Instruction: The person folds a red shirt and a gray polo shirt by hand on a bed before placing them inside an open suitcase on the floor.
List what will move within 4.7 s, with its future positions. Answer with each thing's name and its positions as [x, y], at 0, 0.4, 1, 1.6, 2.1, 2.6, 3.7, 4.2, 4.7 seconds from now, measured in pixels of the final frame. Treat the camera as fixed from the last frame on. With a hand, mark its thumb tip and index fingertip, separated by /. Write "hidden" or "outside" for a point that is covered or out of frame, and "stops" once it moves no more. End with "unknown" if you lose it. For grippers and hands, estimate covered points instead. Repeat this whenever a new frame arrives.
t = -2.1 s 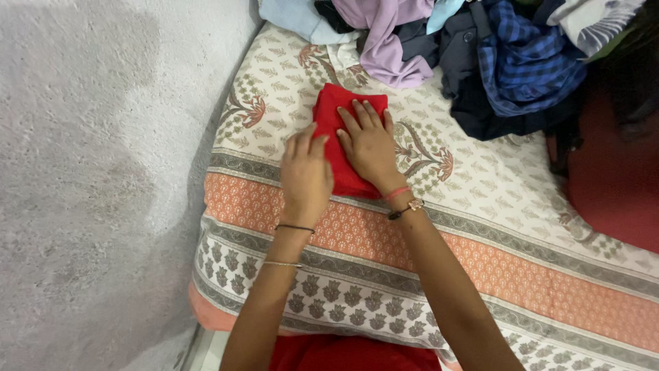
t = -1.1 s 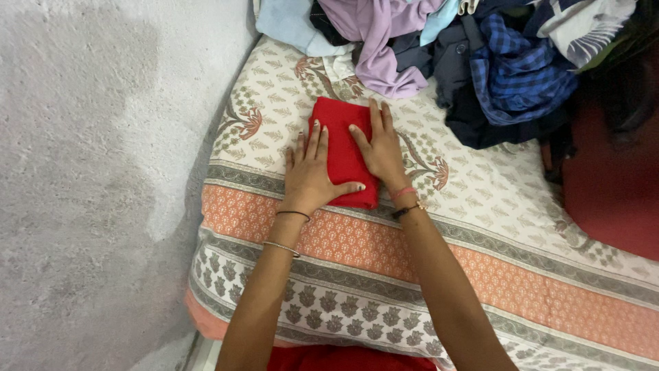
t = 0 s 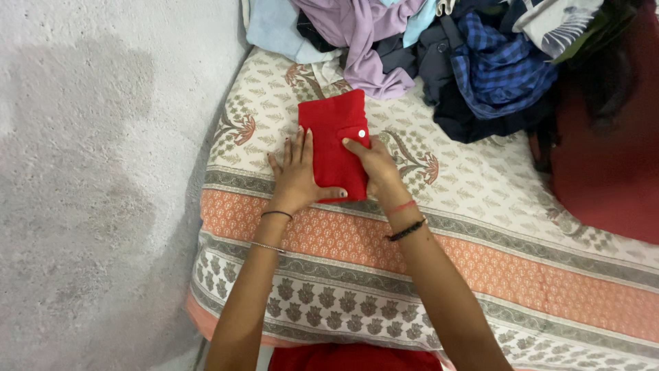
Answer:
red polo shirt: [336, 145] [355, 90] [360, 140] [367, 147] stops
left hand: [347, 198]/[306, 132] [310, 123]/[306, 110] [317, 156]/[311, 156] [355, 172]/[361, 146] [350, 149]/[349, 145] [355, 157]/[352, 148] [331, 177]/[347, 162] [353, 179]/[351, 162] [346, 169]/[349, 160]
right hand: [346, 138]/[345, 135] [368, 115]/[360, 75] [383, 175]/[378, 145] [388, 163]/[374, 146] [378, 158]/[373, 154] [360, 160]/[367, 156] [380, 163]/[371, 154] [363, 156]/[359, 152] [360, 156]/[374, 146]

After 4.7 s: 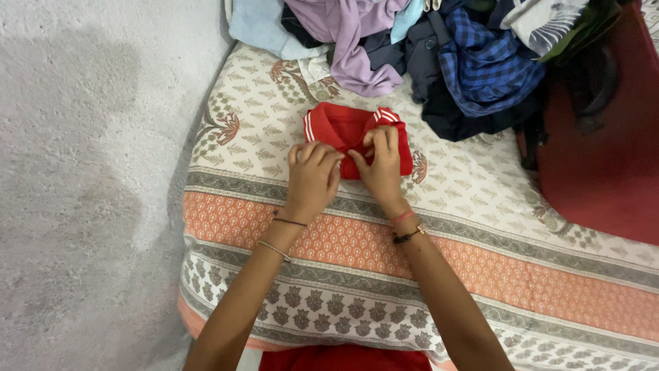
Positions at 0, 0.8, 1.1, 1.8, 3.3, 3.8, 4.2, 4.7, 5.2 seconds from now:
left hand: [338, 165]/[341, 155] [385, 135]/[361, 139] [378, 138]/[362, 137] [383, 115]/[372, 117] [332, 100]/[328, 91] [349, 113]/[329, 119] [324, 106]/[324, 96] [327, 141]/[302, 116] [331, 138]/[297, 109]
right hand: [352, 151]/[366, 140] [395, 157]/[392, 147] [410, 139]/[417, 120] [398, 135]/[397, 137] [355, 150]/[356, 144] [353, 152]/[350, 143] [375, 134]/[374, 124] [370, 145]/[389, 120] [373, 141]/[402, 120]

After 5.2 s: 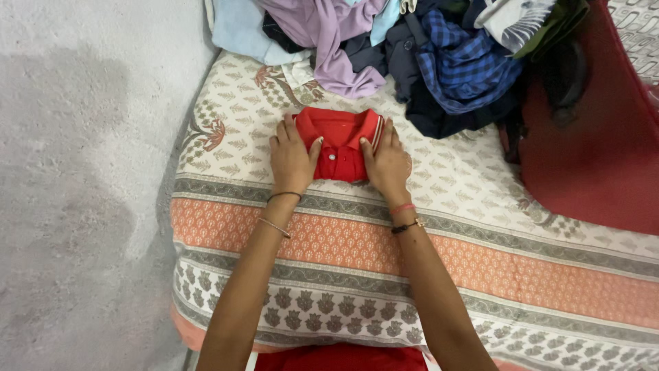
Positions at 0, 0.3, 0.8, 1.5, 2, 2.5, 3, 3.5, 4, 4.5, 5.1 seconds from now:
red polo shirt: [339, 144] [344, 147] [356, 151] [575, 103] outside outside outside outside outside outside outside
left hand: [320, 140]/[285, 112] [325, 140]/[293, 135] [327, 132]/[288, 105] [472, 75]/[484, 63] [652, 68]/outside [607, 143]/[589, 127] [624, 140]/[601, 122] [624, 140]/[588, 145] [620, 115]/[627, 102] outside outside
right hand: [363, 141]/[392, 118] [365, 141]/[390, 146] [378, 142]/[384, 140] [589, 100]/[575, 87] outside outside/[657, 128] [657, 139]/[645, 134] [622, 141]/[614, 138] outside outside outside

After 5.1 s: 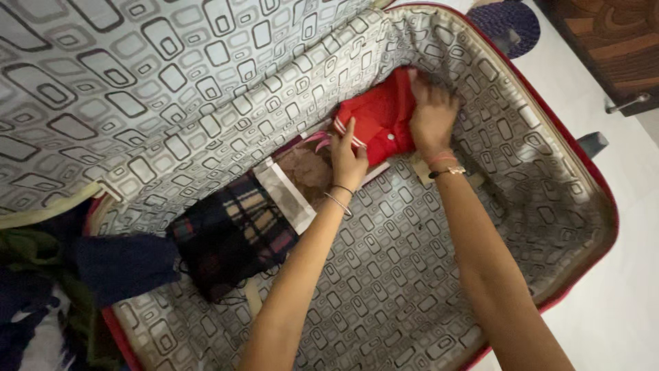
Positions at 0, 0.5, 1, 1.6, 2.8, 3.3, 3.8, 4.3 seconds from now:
red polo shirt: [381, 117] [392, 113] [390, 4] stops
left hand: [365, 146]/[354, 114] [401, 143]/[368, 109] [376, 165]/[354, 130] [261, 244]/[226, 196] outside outside outside outside
right hand: [423, 98]/[423, 77] [389, 112]/[402, 79] [379, 134]/[390, 97] [244, 243]/[227, 192] outside outside outside outside

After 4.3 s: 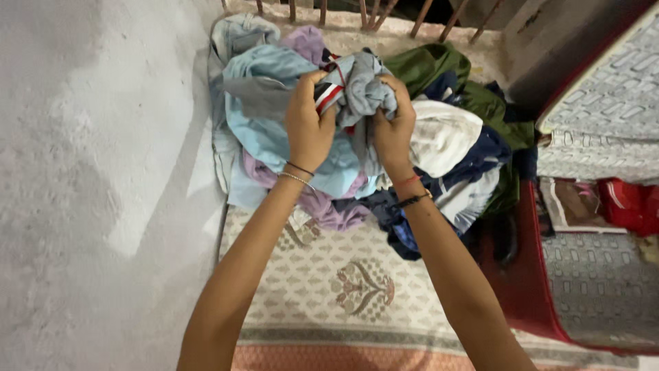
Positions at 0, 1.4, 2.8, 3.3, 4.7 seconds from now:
gray polo shirt with striped trim: [348, 95] [331, 334] [322, 363] outside outside
left hand: [328, 104]/[322, 74] [304, 312]/[295, 330] [278, 349]/[278, 328] [319, 354]/[316, 346] outside/[298, 361]
right hand: [379, 109]/[379, 80] [386, 320]/[374, 322] [361, 350]/[356, 341] [325, 356]/[322, 330] [339, 321]/[325, 316]

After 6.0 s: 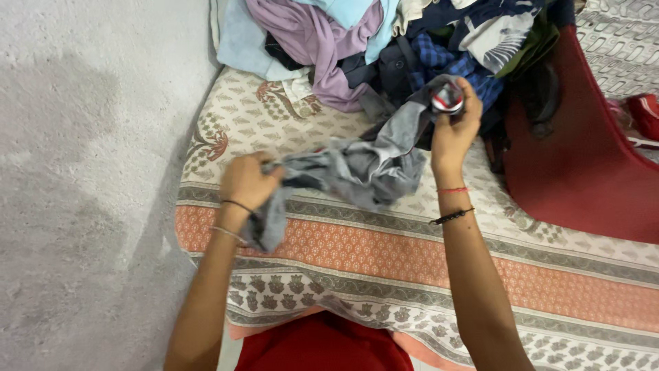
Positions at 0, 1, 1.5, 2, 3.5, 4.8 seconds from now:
gray polo shirt with striped trim: [355, 170] [321, 170] [316, 170] [312, 164] [310, 148] [298, 146]
left hand: [283, 169]/[273, 168] [235, 152]/[209, 133] [284, 110]/[299, 86] [202, 81]/[197, 71] [242, 133]/[226, 99] [265, 208]/[260, 210]
right hand: [440, 112]/[457, 83] [391, 88]/[395, 83] [317, 130]/[314, 82] [382, 103]/[386, 91] [380, 129]/[373, 108] [280, 236]/[267, 218]

